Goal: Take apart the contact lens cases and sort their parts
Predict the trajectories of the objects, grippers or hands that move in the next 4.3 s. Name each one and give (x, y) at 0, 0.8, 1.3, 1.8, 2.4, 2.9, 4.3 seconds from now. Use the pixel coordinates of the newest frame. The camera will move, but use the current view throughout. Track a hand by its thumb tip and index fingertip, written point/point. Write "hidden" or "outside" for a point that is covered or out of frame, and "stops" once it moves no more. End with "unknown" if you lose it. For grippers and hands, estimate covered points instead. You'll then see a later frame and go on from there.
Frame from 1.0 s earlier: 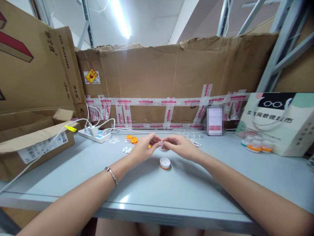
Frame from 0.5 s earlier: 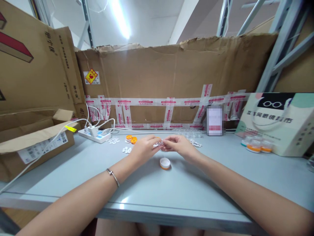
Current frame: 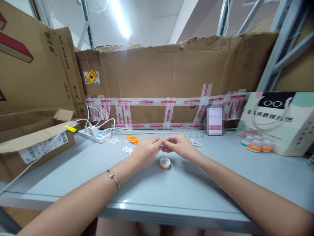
white lens basket holder: (162, 144) (163, 145) (163, 145) (162, 145) (158, 137) (158, 140) (192, 139)
small white lens basket flap: hidden hidden hidden hidden (168, 142) (179, 139) hidden
left hand: (161, 146)/(163, 146) (161, 147)/(163, 148) (161, 147)/(163, 147) (162, 148)/(164, 147) (159, 140)/(161, 138) (157, 142)/(160, 138) (160, 144)/(161, 149)
right hand: (161, 143)/(161, 147) (163, 145)/(164, 148) (162, 143)/(164, 148) (162, 145)/(161, 148) (167, 142)/(167, 143) (178, 140)/(179, 142) (187, 140)/(197, 144)

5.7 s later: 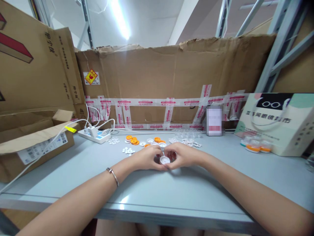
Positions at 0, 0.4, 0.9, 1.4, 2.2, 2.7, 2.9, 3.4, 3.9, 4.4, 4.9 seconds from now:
white round lens case cap: (165, 160) (169, 144) (163, 138) (162, 140) stops
left hand: (167, 170)/(163, 163) (166, 168)/(163, 165) (168, 167)/(164, 168) (168, 167)/(164, 169) (169, 169)/(166, 164) (166, 162)/(165, 163) (165, 164)/(164, 162) (164, 165)/(161, 164) (163, 163)/(160, 162) (137, 147)/(139, 149) unknown
right hand: (169, 166)/(170, 163) (170, 148)/(170, 147) (162, 140)/(163, 137) (161, 140)/(161, 140) (165, 141)/(166, 144) (167, 168)/(164, 161) (166, 170)/(164, 162) (165, 169)/(163, 161) stops

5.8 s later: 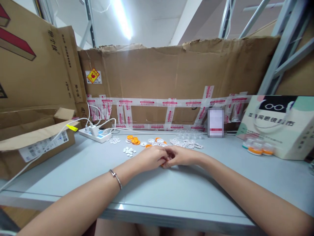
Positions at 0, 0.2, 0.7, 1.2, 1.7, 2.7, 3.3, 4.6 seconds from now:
orange lens case ring: hidden hidden hidden hidden (164, 162) (157, 149) (133, 134) hidden
left hand: (165, 161)/(166, 165) (163, 160)/(164, 164) (163, 161)/(165, 164) (163, 162)/(163, 164) (133, 147)/(134, 149) (161, 152)/(162, 154) (132, 134)/(133, 135) (145, 141)/(144, 142)
right hand: (165, 169)/(160, 160) (163, 168)/(162, 160) (163, 168)/(162, 161) (164, 169)/(163, 161) (165, 168)/(163, 161) (161, 152)/(159, 154) (179, 136)/(178, 136) (234, 129)/(235, 122)

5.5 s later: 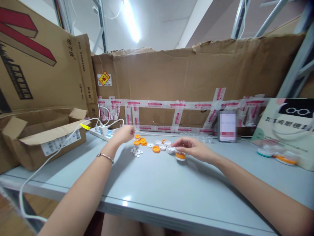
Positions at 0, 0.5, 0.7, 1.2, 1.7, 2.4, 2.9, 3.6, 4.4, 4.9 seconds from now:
small white gear: (134, 133) (121, 141) hidden hidden hidden hidden hidden hidden hidden hidden
orange and white lens case base: (181, 157) (176, 165) (176, 164) (173, 163) (171, 164) (170, 164) stops
clear plastic lens case cup: (181, 150) (176, 157) (176, 156) (172, 156) (171, 157) (170, 155) (190, 131) (214, 140) hidden hidden
white lens basket holder: hidden hidden hidden hidden hidden hidden (168, 158) (168, 158) (170, 158) (177, 141)
left hand: (133, 136)/(134, 136) (120, 138)/(121, 138) (131, 132)/(130, 134) (176, 176)/(172, 159) (173, 172)/(174, 163) (173, 173)/(171, 163) (174, 174)/(166, 162) (173, 174)/(166, 162) (174, 174)/(172, 165) (175, 174)/(168, 163)
right hand: (176, 148)/(174, 148) (173, 160)/(169, 155) (172, 158)/(171, 154) (164, 159)/(174, 156) (167, 161)/(170, 159) (169, 160)/(167, 156) (187, 135)/(190, 129) (211, 144)/(215, 137) (168, 161)/(168, 159) (174, 145)/(174, 143)

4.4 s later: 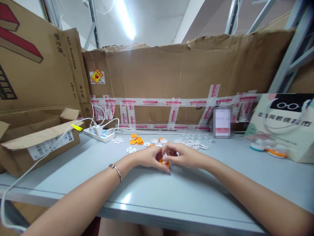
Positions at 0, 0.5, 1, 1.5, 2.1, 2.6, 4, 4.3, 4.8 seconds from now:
white lens basket holder: (165, 157) (172, 140) (167, 142) (166, 142) (164, 142) (164, 144) (166, 144) (166, 142) (164, 140)
small white lens basket flap: hidden hidden hidden hidden hidden hidden hidden (171, 140) (181, 138)
left hand: (170, 173)/(168, 164) (171, 173)/(164, 162) (171, 172)/(168, 158) (167, 145)/(169, 141) (164, 146)/(166, 142) (164, 147)/(164, 146) (167, 147)/(167, 146) (168, 145)/(167, 142) (164, 142)/(165, 141)
right hand: (164, 160)/(164, 159) (169, 144)/(170, 142) (170, 144)/(164, 142) (167, 143)/(171, 140) (166, 142)/(161, 143) (165, 142)/(161, 146) (166, 143)/(166, 146) (168, 141)/(171, 142) (180, 139)/(180, 139)

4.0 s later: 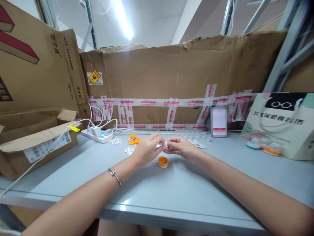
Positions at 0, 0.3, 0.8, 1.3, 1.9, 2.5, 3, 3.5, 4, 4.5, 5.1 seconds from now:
white lens basket holder: (164, 144) (163, 142) (161, 140) (163, 139) (163, 140) (163, 143) (165, 143) (165, 142) (165, 143) (167, 143) (155, 131)
small white lens basket flap: hidden (169, 140) (179, 138) hidden hidden hidden hidden hidden hidden hidden hidden
left hand: (165, 146)/(164, 146) (166, 145)/(164, 142) (162, 142)/(163, 141) (161, 141)/(166, 138) (164, 143)/(164, 141) (162, 144)/(162, 144) (162, 145)/(164, 145) (162, 144)/(165, 144) (163, 144)/(164, 145) (166, 146)/(168, 144) (158, 135)/(158, 133)
right hand: (164, 143)/(164, 146) (166, 141)/(169, 142) (178, 138)/(178, 139) (169, 137)/(168, 139) (163, 139)/(164, 142) (162, 140)/(161, 144) (163, 141)/(162, 146) (164, 141)/(162, 145) (164, 141)/(161, 145) (165, 140)/(163, 144) (166, 139)/(167, 140)

